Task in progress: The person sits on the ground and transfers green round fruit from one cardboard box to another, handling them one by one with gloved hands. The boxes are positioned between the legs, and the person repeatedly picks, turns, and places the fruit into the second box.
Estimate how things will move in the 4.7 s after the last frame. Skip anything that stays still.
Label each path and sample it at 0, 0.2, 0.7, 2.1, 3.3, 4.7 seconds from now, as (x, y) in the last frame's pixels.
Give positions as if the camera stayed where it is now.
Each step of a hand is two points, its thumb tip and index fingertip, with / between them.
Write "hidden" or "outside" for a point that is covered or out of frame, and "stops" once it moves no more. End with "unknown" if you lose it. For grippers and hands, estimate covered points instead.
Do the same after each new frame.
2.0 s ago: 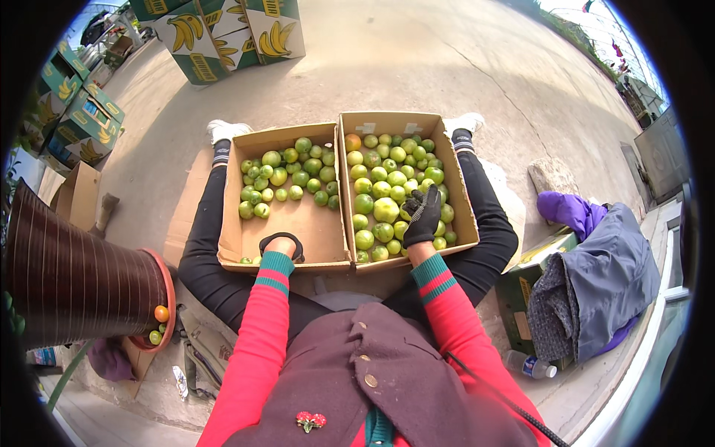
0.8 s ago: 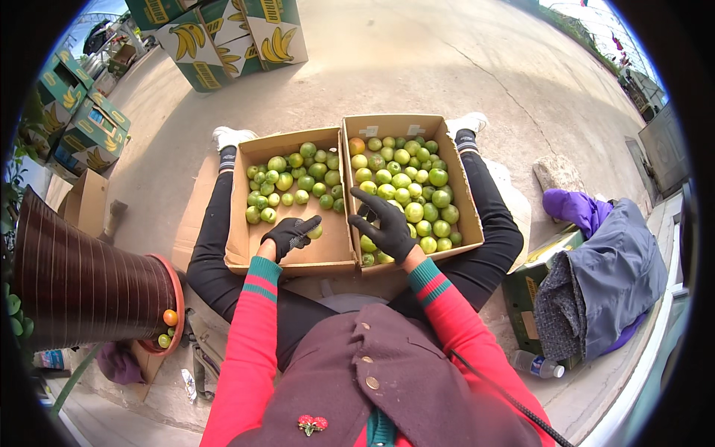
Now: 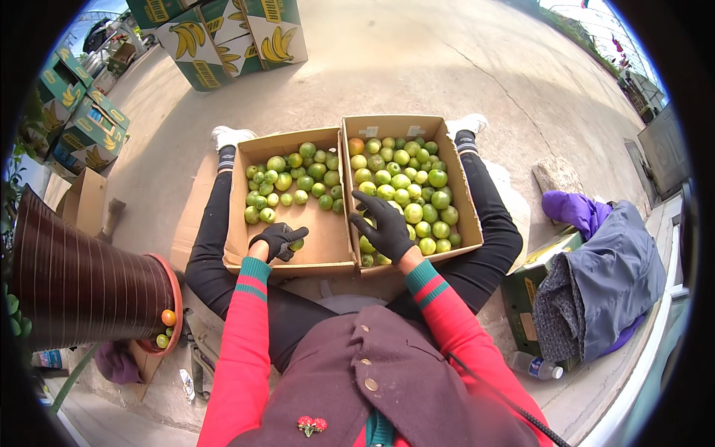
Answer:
green tomato: (295, 242) (337, 222) hidden hidden hidden hidden
left hand: (308, 241)/(298, 241) (344, 205)/(338, 217) (338, 205)/(334, 196) (338, 194)/(332, 203) (333, 187)/(327, 187) (340, 194)/(338, 194)
right hand: (354, 221)/(357, 192) (339, 240)/(338, 204) (418, 154)/(426, 152) (392, 163)/(402, 146) (343, 207)/(343, 172) (348, 200)/(347, 174)

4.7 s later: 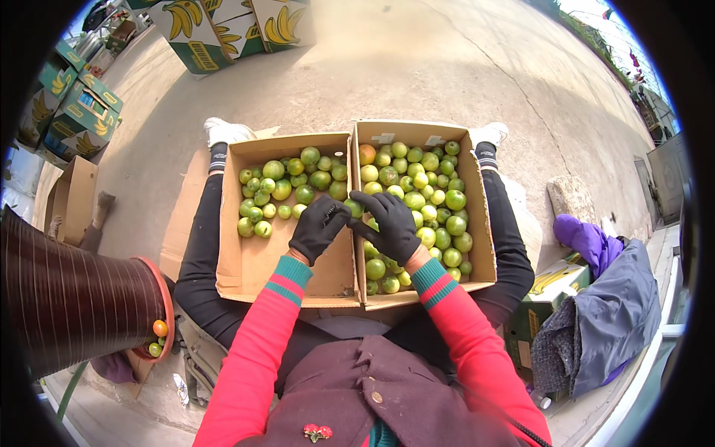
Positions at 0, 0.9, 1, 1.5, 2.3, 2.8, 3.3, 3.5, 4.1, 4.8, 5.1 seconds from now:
small pale green tomato: (298, 211) (337, 209) hidden hidden hidden hidden hidden hidden hidden hidden hidden
small green tomato: (284, 211) (284, 211) (284, 211) (312, 213) (356, 216) hidden hidden hidden hidden hidden hidden
small yellowish green tomato: hidden hidden hidden hidden hidden (326, 209) (347, 227) (354, 217) hidden hidden hidden
small green tomato: hidden hidden hidden hidden (277, 208) (277, 208) (277, 208) (277, 208) (291, 212) (318, 225) (341, 227)
left hand: (346, 213)/(343, 211) (334, 214)/(336, 206) (348, 231)/(353, 219) (292, 215)/(288, 202) (336, 206)/(338, 205) (333, 219)/(324, 200) (345, 211)/(350, 216) (331, 202)/(333, 206) (303, 217)/(294, 220) (320, 231)/(303, 217) (348, 239)/(339, 217)
right hand: (354, 222)/(355, 193) (352, 227)/(355, 189) (344, 240)/(339, 205) (421, 174)/(441, 163) (350, 227)/(352, 201) (413, 182)/(435, 163) (344, 240)/(341, 207) (346, 231)/(351, 202) (387, 192)/(400, 166) (400, 183)/(413, 166) (401, 184)/(413, 162)

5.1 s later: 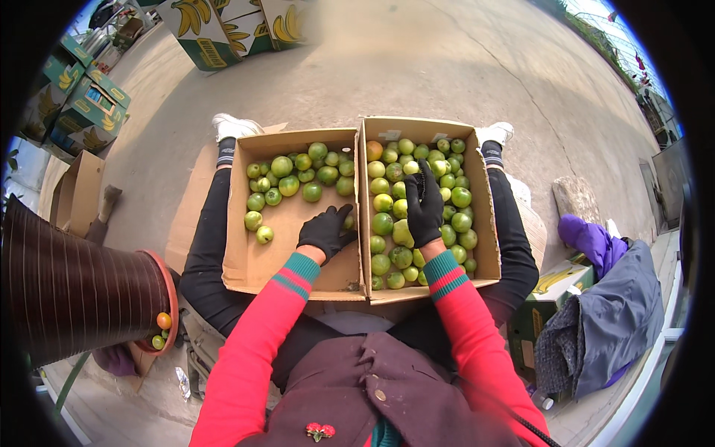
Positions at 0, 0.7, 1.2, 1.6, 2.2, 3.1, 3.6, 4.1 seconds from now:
light green tomato: (264, 235) (264, 235) (276, 233) (337, 228) hidden hidden hidden hidden
green tomato: (252, 220) (252, 220) (252, 220) (252, 220) (303, 207) (379, 190) hidden hidden
green tomato: (312, 191) (312, 191) (312, 191) (312, 191) (312, 191) (313, 192) (328, 202) (389, 192)
left hand: (355, 234)/(346, 213) (355, 217)/(347, 214) (281, 239)/(270, 229) (342, 235)/(341, 219) (272, 218)/(258, 207) (323, 202)/(315, 184) (331, 193)/(328, 194) (296, 185)/(283, 180)
right hand: (408, 180)/(420, 159) (351, 234)/(347, 206) (422, 176)/(437, 158) (344, 244)/(337, 210) (402, 183)/(413, 165) (370, 199)/(385, 179) (377, 202)/(383, 181) (372, 201)/(391, 173)

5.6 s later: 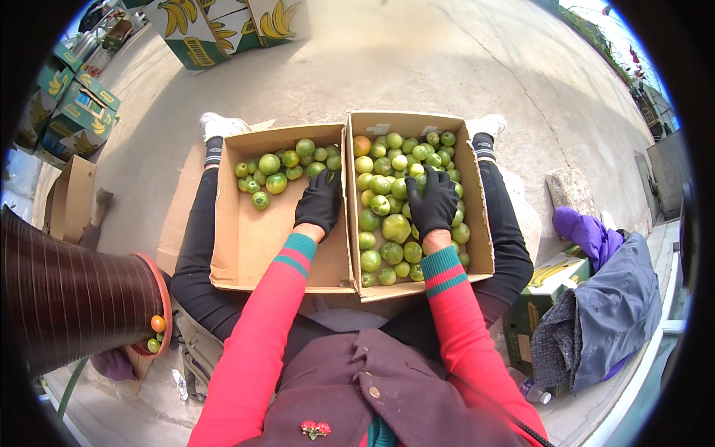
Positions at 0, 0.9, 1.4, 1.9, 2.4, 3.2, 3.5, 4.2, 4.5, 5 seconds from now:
yellow-green tomato: (276, 183) (276, 183) (281, 185) (322, 192) (366, 209) hidden hidden hidden hidden hidden
large pale green tomato: (269, 164) (269, 164) (269, 164) (269, 164) (295, 182) (346, 219) (378, 186) (376, 163) stops
green tomato: (259, 200) (259, 200) (259, 200) (259, 200) (259, 200) (259, 200) (285, 205) (344, 218) hidden hidden
small green tomato: hidden hidden hidden hidden (285, 185) (285, 185) (285, 185) (285, 185) (295, 186) (309, 187)
left hand: (336, 197)/(338, 172) (316, 180)/(319, 181) (294, 191)/(269, 183) (324, 194)/(318, 184) (297, 188)/(282, 177) (342, 215)/(343, 204) (279, 185)/(262, 177) (344, 205)/(338, 182) (305, 180)/(296, 170) (307, 184)/(308, 184)
right hand: (410, 180)/(429, 166) (357, 222)/(361, 191) (362, 217)/(371, 214) (352, 219)/(353, 188) (355, 223)/(360, 186) (342, 236)/(337, 195) (362, 197)/(383, 163) (336, 231)/(332, 193) (363, 195)/(379, 167) (374, 188)/(386, 160)

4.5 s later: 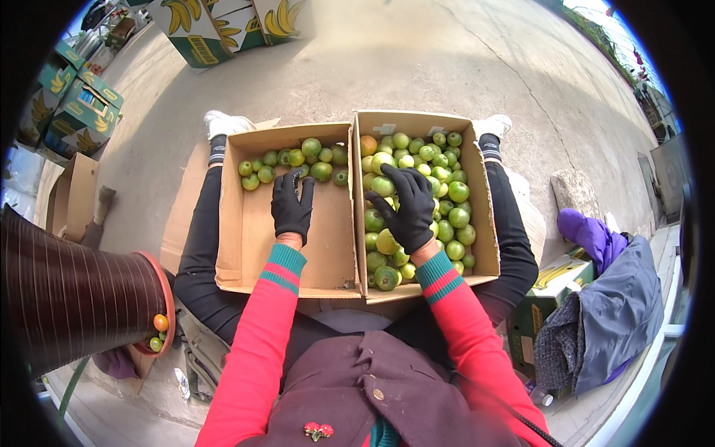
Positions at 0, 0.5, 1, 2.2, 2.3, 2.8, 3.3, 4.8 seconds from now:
green tomato: (321, 171) (321, 171) (322, 171) (337, 214) (343, 216) hidden hidden hidden
green tomato: hidden hidden hidden (330, 166) (330, 166) (329, 167) (369, 201) hidden
left hand: (310, 180)/(300, 169) (312, 183)/(313, 183) (333, 184)/(322, 169) (328, 188)/(342, 196) (339, 188)/(347, 201) (336, 182)/(340, 160) (368, 199)/(361, 195) (339, 192)/(336, 169)
right hand: (369, 195)/(386, 167) (381, 188)/(393, 160) (389, 188)/(397, 168) (340, 232)/(340, 190) (341, 231)/(345, 192) (405, 198)/(401, 187) (361, 220)/(367, 181) (414, 200)/(414, 201)

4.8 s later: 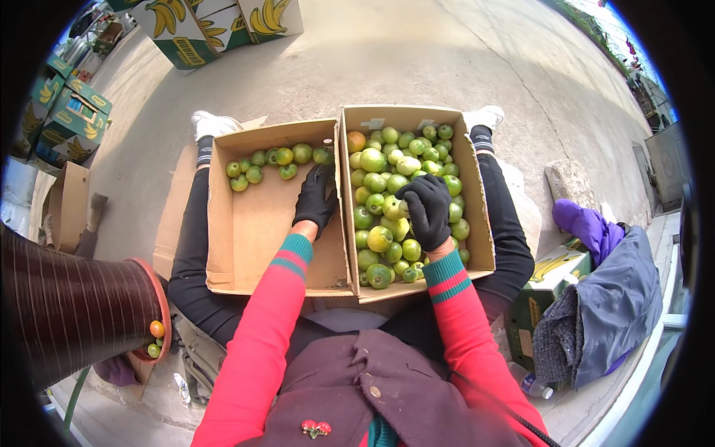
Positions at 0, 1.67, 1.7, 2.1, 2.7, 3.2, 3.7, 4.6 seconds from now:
large green tomato: (323, 155) hidden hidden (340, 218) (409, 203) hidden hidden hidden
green tomato: (302, 153) (302, 153) (302, 153) (302, 153) (302, 153) (302, 153) (305, 155) (322, 179)
yellow-green tomato: (284, 156) (284, 156) (284, 156) (284, 156) (284, 156) (284, 156) (289, 166) (300, 186)
left hand: (330, 190)/(327, 167) (317, 172)/(316, 161) (317, 174)/(315, 162) (333, 213)/(344, 207) (325, 187)/(332, 208) (306, 184)/(300, 183) (306, 165)/(297, 139) (323, 183)/(318, 176)
right hand: (405, 197)/(405, 198) (387, 191)/(393, 197) (386, 191)/(393, 197) (351, 239)/(348, 188) (392, 215)/(409, 187) (384, 196)/(386, 184) (349, 204)/(350, 185) (342, 213)/(346, 175)

